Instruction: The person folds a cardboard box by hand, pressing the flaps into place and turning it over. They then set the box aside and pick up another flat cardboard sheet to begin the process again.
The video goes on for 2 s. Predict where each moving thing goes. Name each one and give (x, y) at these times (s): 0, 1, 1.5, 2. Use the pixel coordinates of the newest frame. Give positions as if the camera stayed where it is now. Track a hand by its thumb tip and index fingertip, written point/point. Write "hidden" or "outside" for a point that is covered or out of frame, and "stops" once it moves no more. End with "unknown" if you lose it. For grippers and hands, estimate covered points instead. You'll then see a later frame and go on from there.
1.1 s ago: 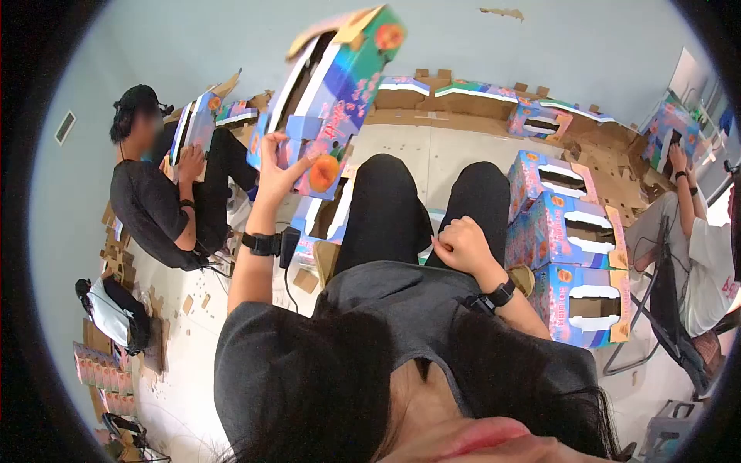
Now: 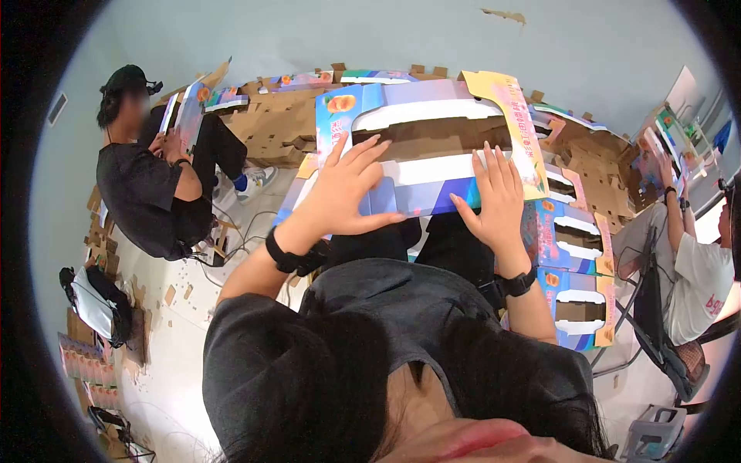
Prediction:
colorful peach-print cardboard box: (426, 145) (442, 191) (439, 192) (448, 190)
left hand: (394, 214)/(374, 180) (426, 264)/(434, 239) (416, 285)/(426, 262) (412, 247)/(469, 283)
right hand: (456, 194)/(479, 154) (579, 230)/(578, 222) (584, 217)/(580, 215) (608, 232)/(595, 220)

